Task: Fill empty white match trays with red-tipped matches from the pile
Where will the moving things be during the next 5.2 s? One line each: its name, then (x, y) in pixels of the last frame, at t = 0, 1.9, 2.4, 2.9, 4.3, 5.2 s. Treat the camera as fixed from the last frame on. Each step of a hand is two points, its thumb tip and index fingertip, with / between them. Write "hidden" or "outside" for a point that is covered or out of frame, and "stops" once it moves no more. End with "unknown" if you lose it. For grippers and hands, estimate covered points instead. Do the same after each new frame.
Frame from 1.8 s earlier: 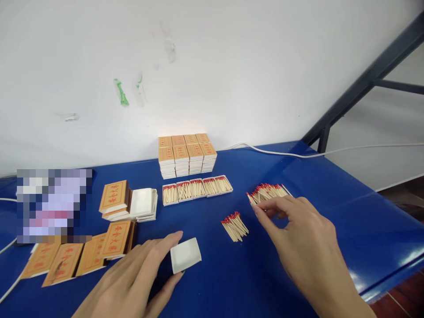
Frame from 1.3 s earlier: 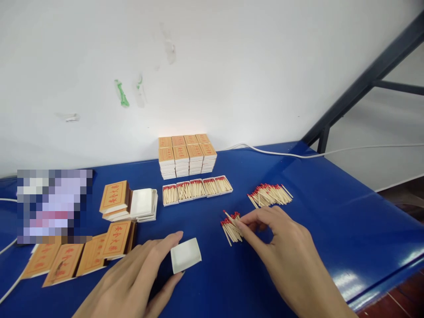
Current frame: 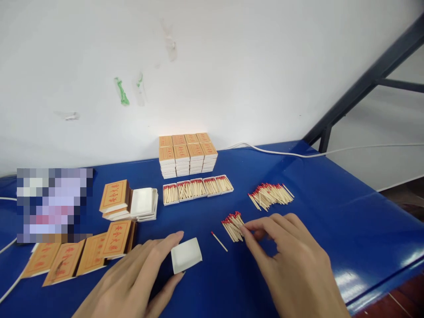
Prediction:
red-tipped match: hidden (253, 201) (245, 215) (240, 221) hidden hidden
right hand: (248, 223)/(248, 237) (260, 199)/(259, 208) (254, 216)/(253, 227) (251, 222)/(248, 234) (266, 194)/(265, 200) (263, 195)/(261, 205)

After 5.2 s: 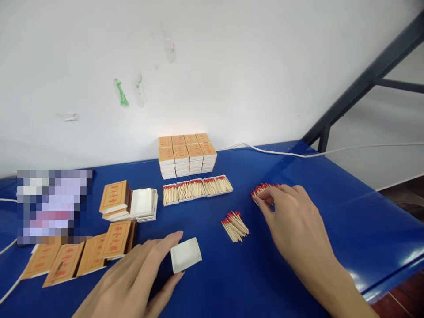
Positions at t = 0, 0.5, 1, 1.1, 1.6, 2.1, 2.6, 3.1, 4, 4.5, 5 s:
small bunch of red-tipped matches: (235, 227) (235, 227) (233, 227) (234, 226) (234, 227) (234, 229) (232, 231) (233, 233) (232, 228) (214, 239) (190, 253)
red-tipped match: (256, 200) (242, 214) (236, 221) hidden hidden hidden hidden hidden hidden hidden hidden
right hand: (262, 195)/(261, 206) (249, 215)/(251, 226) (238, 221)/(237, 230) (235, 221)/(236, 225) (231, 225)/(232, 224) (231, 234)/(230, 229) (230, 234)/(227, 230) (228, 255)/(223, 223) (230, 223)/(229, 231) (213, 242)/(211, 249) (200, 254)/(194, 266)

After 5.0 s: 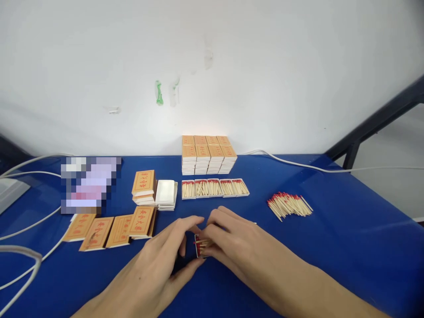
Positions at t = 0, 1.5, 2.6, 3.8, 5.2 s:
white match tray: (202, 246) (210, 241) (210, 248) (209, 250) (206, 246)
left hand: (195, 253)/(200, 220) (199, 253)/(203, 226) (195, 257)/(202, 224) (195, 259)/(205, 225) (190, 240)/(201, 240)
right hand: (215, 248)/(208, 257) (251, 236)/(244, 227) (250, 240)/(244, 218) (257, 224)/(255, 227) (247, 229)/(242, 227)

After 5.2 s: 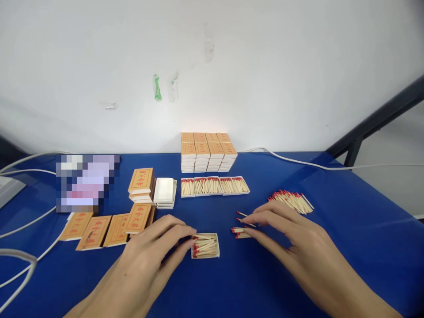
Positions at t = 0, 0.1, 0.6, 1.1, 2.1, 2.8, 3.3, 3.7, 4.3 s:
white match tray: (205, 246) (205, 246) (205, 246) (205, 246) (203, 247) (200, 249) (208, 245) (211, 254) (209, 255)
small bunch of red-tipped matches: (205, 246) (205, 246) (205, 246) (205, 246) (203, 247) (206, 246) (208, 245) (211, 254) (209, 255)
few red-tipped matches: (242, 232) (242, 232) (242, 232) (240, 235) (203, 247) hidden hidden hidden hidden
left hand: (189, 240)/(200, 239) (184, 240)/(200, 233) (178, 247)/(201, 238) (202, 256)/(200, 227) (197, 255)/(198, 245) (199, 258)/(199, 250) (198, 257)/(198, 249) (196, 257)/(202, 245) (198, 261)/(205, 245)
right hand: (247, 228)/(242, 226) (254, 228)/(247, 225) (262, 225)/(255, 223) (244, 233)/(242, 241) (211, 251)/(207, 256) (205, 248)/(204, 262) (259, 233)/(256, 231) (257, 225)/(256, 233) (249, 219)/(251, 228)

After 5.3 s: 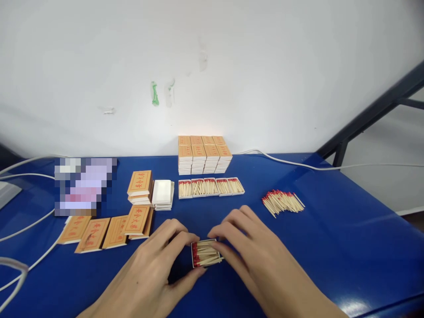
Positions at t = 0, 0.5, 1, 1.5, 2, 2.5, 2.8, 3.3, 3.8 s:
white match tray: (206, 253) (205, 253) (203, 253) (204, 252) (210, 249) (212, 240) (209, 239) (187, 214) (186, 212)
small bunch of red-tipped matches: (206, 253) (204, 253) (203, 253) (204, 251) (209, 250) (212, 241) (209, 239) (188, 214) (188, 212)
left hand: (195, 259)/(201, 247) (196, 258)/(201, 243) (196, 259)/(201, 243) (195, 258)/(201, 238) (185, 251)/(196, 223) (185, 248)/(194, 222) (185, 244)/(189, 224) (184, 241)/(173, 265) (184, 244)/(173, 270)
right hand: (222, 243)/(213, 251) (226, 256)/(224, 266) (222, 261)/(214, 256) (216, 250)/(205, 239) (212, 269)/(206, 235) (214, 262)/(207, 229) (211, 256)/(205, 231) (190, 230)/(185, 207) (188, 223)/(183, 204)

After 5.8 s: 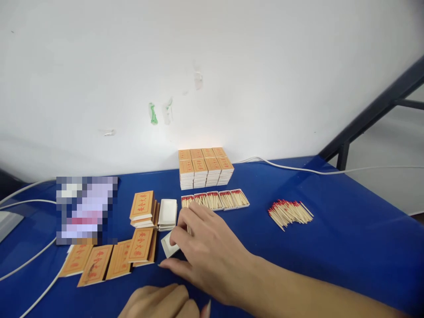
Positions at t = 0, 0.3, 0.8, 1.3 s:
white match tray: (170, 246) (165, 248) (195, 268) (234, 294)
right hand: (159, 264)/(176, 246) (170, 252)/(175, 261) unknown

